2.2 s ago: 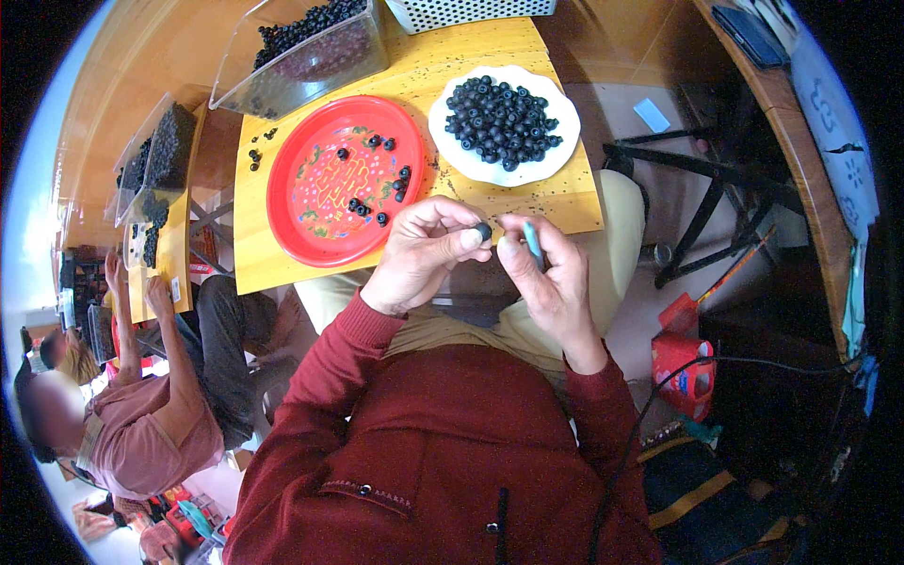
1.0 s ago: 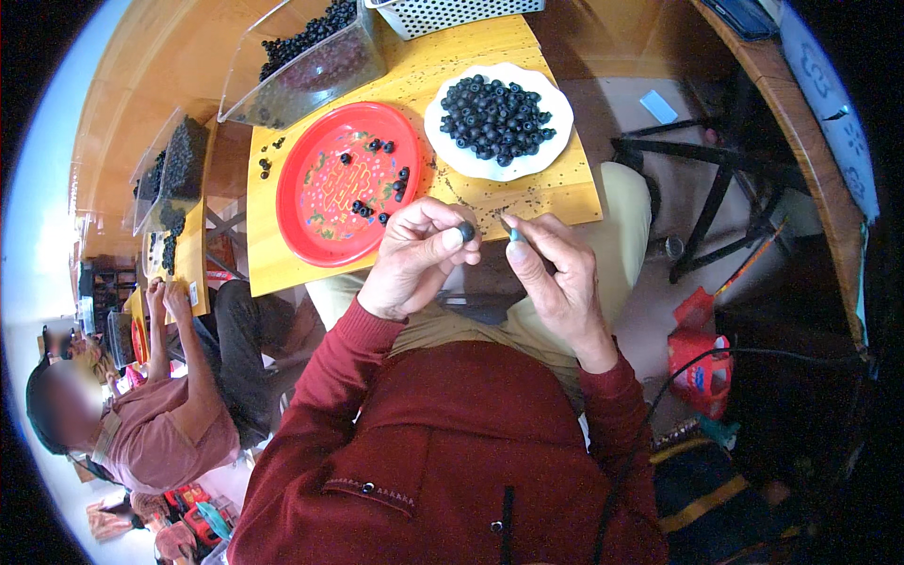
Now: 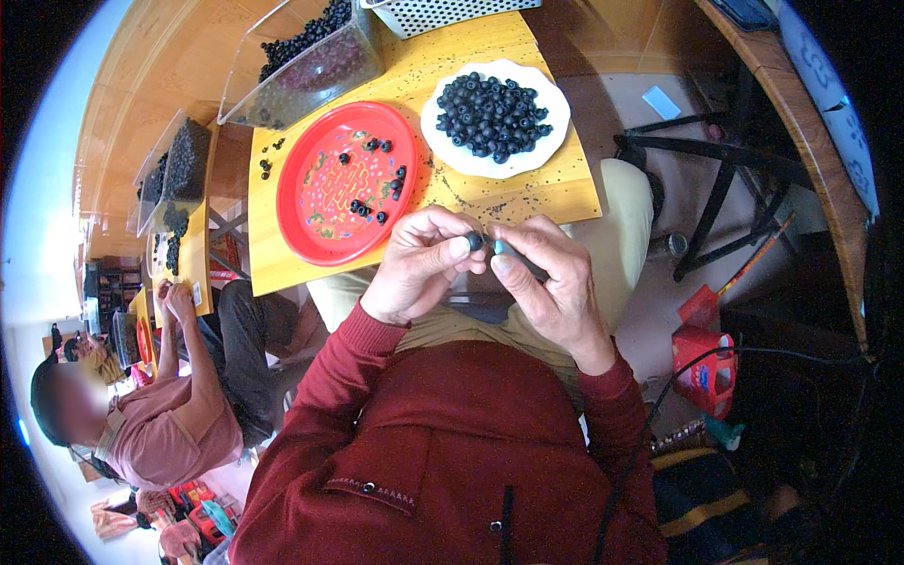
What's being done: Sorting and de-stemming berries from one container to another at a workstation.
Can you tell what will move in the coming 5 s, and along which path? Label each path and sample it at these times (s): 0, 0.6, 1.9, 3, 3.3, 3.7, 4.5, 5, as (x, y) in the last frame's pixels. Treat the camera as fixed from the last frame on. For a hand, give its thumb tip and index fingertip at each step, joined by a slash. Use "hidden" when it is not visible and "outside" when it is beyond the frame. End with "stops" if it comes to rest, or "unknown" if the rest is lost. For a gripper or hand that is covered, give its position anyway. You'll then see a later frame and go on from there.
small teal-handled knife: (501, 249) (529, 257) (508, 211) (517, 223) (519, 222) (521, 223) (518, 216) (510, 213)
dark berry: (473, 242) (490, 279) hidden hidden hidden hidden hidden hidden
left hand: (457, 245)/(463, 231) (478, 278)/(480, 267) (390, 242)/(371, 227) (408, 232)/(386, 230) (410, 232)/(388, 229) stops
right hand: (497, 257)/(497, 227) (503, 271)/(495, 270) (503, 218)/(504, 198) (508, 222)/(512, 212) (511, 224)/(511, 213) (511, 226)/(511, 213) (512, 218)/(515, 208) (512, 217)/(512, 206)

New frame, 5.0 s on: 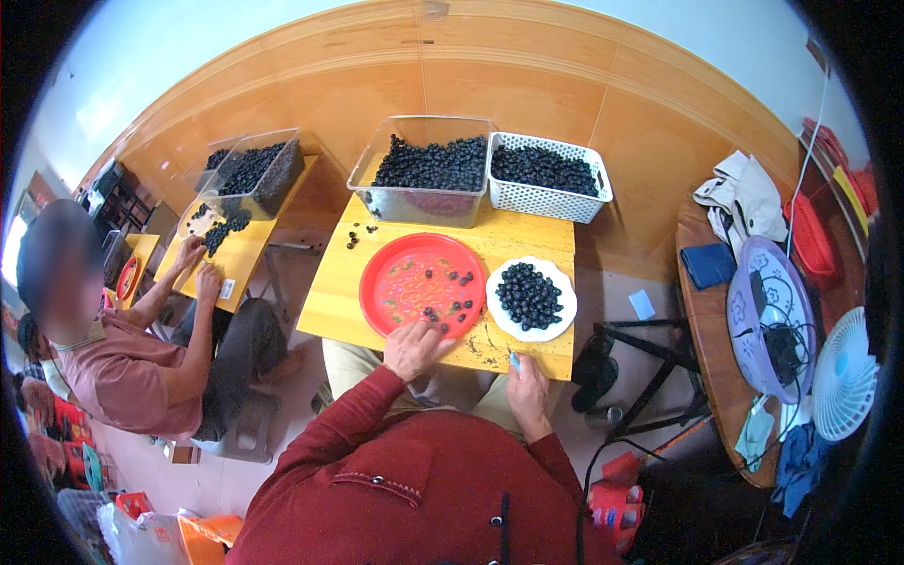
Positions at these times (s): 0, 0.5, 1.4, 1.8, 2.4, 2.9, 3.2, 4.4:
small teal-handled knife: (514, 360) (511, 364) (496, 353) (497, 350) (496, 353) (493, 355) (496, 354) hidden
black cable: (629, 441) (629, 441) (629, 441) (629, 441) (629, 441) (707, 508) (705, 521) (689, 512)
left hand: (451, 344)/(437, 336) (447, 344)/(433, 339) (431, 333)/(425, 323) (463, 381)/(466, 362) (581, 524)/(602, 519) (620, 563)/(630, 559) outside outside

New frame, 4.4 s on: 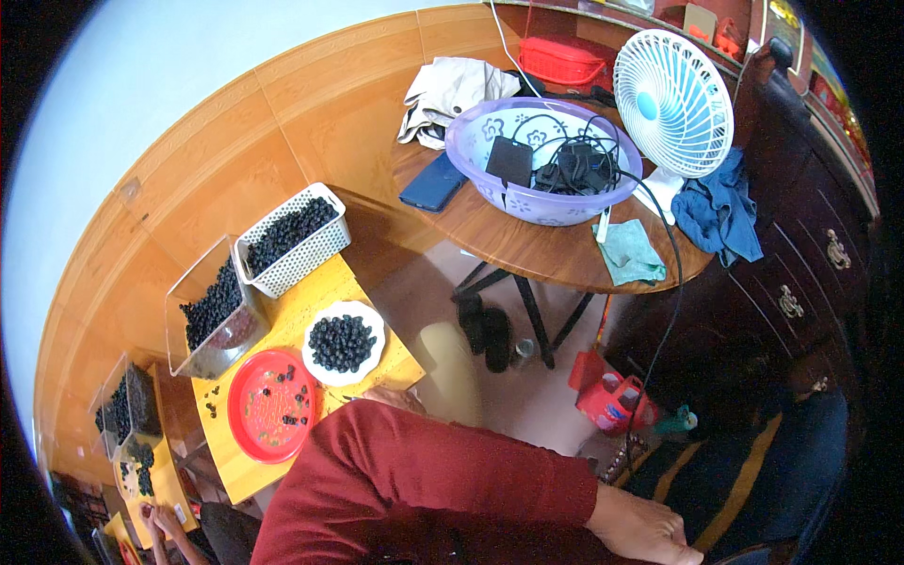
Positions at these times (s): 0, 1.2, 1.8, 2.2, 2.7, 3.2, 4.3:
small teal-handled knife: hidden (389, 402) (393, 401) (395, 400) (402, 394) (402, 388) (409, 385)
left hand: (686, 564)/outside (516, 445)/(521, 435) (518, 445)/(521, 435) (512, 451)/(516, 438) (483, 456)/(486, 442) (434, 452)/(438, 441) (317, 427)/(312, 420)
right hand: (371, 406)/(371, 397) (392, 397)/(390, 383) (395, 396)/(395, 385) (394, 398)/(393, 387) (401, 393)/(396, 379) (402, 389)/(398, 373) (404, 383)/(400, 371)

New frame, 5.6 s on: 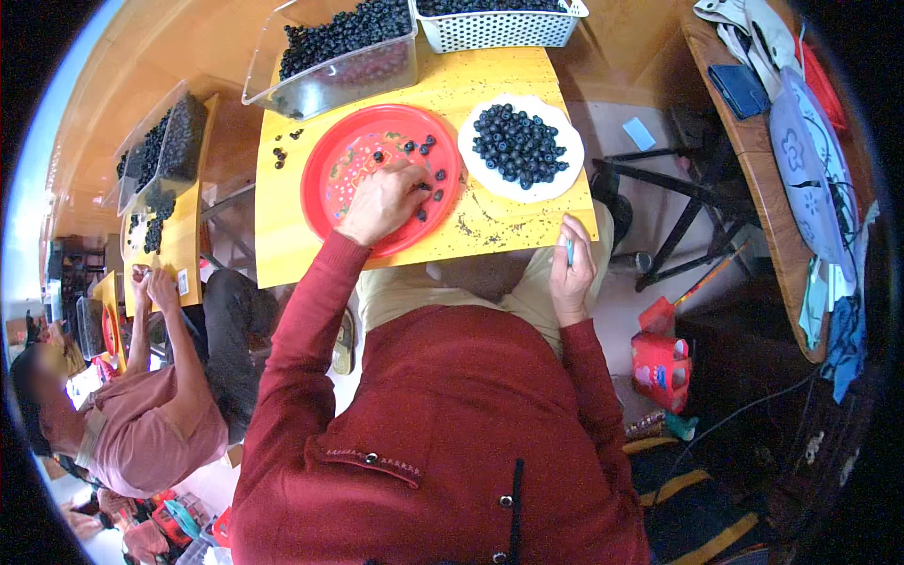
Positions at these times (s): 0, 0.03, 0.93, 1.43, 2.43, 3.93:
left hand: (424, 194)/(425, 183) (423, 195)/(424, 184) (476, 173)/(480, 152) (518, 170)/(532, 156) (517, 179)/(524, 173) (435, 157)/(447, 143)

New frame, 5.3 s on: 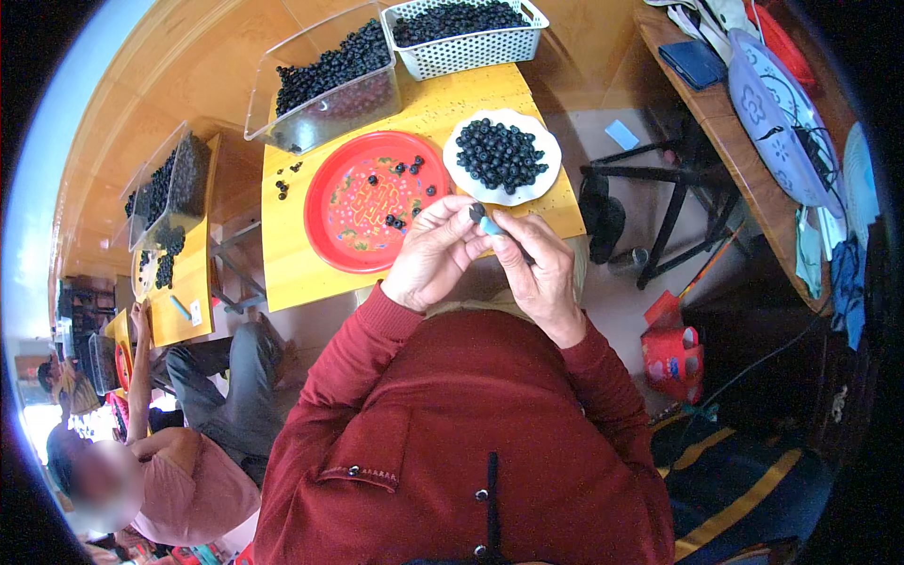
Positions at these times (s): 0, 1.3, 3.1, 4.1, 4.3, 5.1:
small teal-handled knife: (493, 229) (528, 240) (548, 256) (525, 264) (523, 265) (528, 259)
dark berry: (476, 212) (503, 232) (521, 268) (507, 251) stops
left hand: (460, 211)/(472, 204) (488, 232)/(496, 224) (509, 268)/(518, 260) (493, 249)/(500, 245) stops
right hand: (499, 237)/(499, 216) (540, 245)/(529, 231) (532, 267)/(521, 263) (526, 271)/(522, 250) (526, 272)/(524, 250) (527, 265)/(520, 245)

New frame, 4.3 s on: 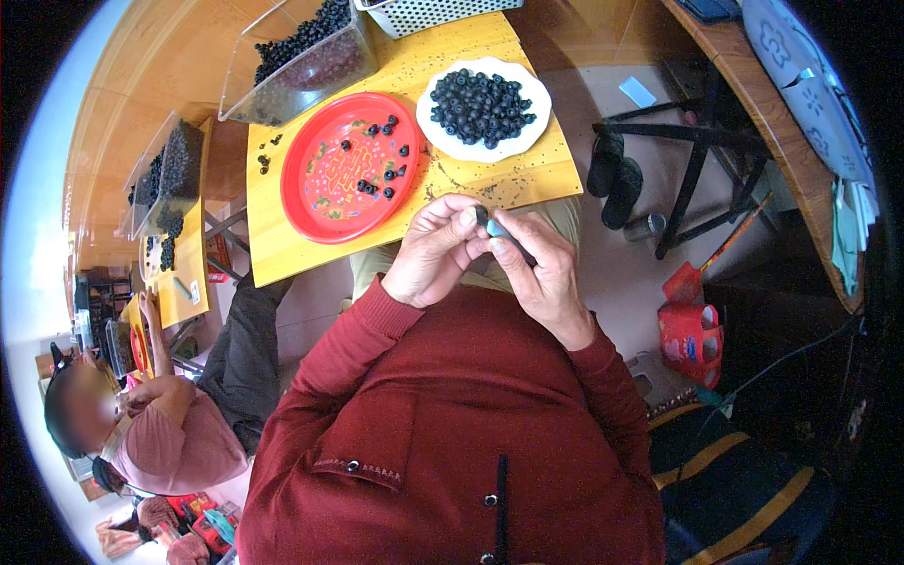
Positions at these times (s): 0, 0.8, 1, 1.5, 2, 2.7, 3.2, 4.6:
small teal-handled knife: (497, 230) (504, 223) (513, 212) (524, 223) (533, 230) (542, 235) (544, 236) (490, 208)
dark berry: (480, 215) (481, 222) (488, 235) (409, 203) (371, 151) hidden hidden hidden
left hand: (462, 214)/(473, 208) (467, 218)/(478, 213) (473, 233)/(485, 229) (409, 209)/(405, 204) (371, 158)/(366, 148) (493, 166)/(491, 146) (487, 168)/(490, 156) (465, 230)/(459, 212)
right hand: (500, 239)/(499, 212) (500, 230)/(496, 207) (506, 221)/(495, 212) (516, 231)/(512, 230) (523, 233)/(520, 226) (533, 239)/(529, 231) (534, 241)/(530, 233) (471, 217)/(470, 217)

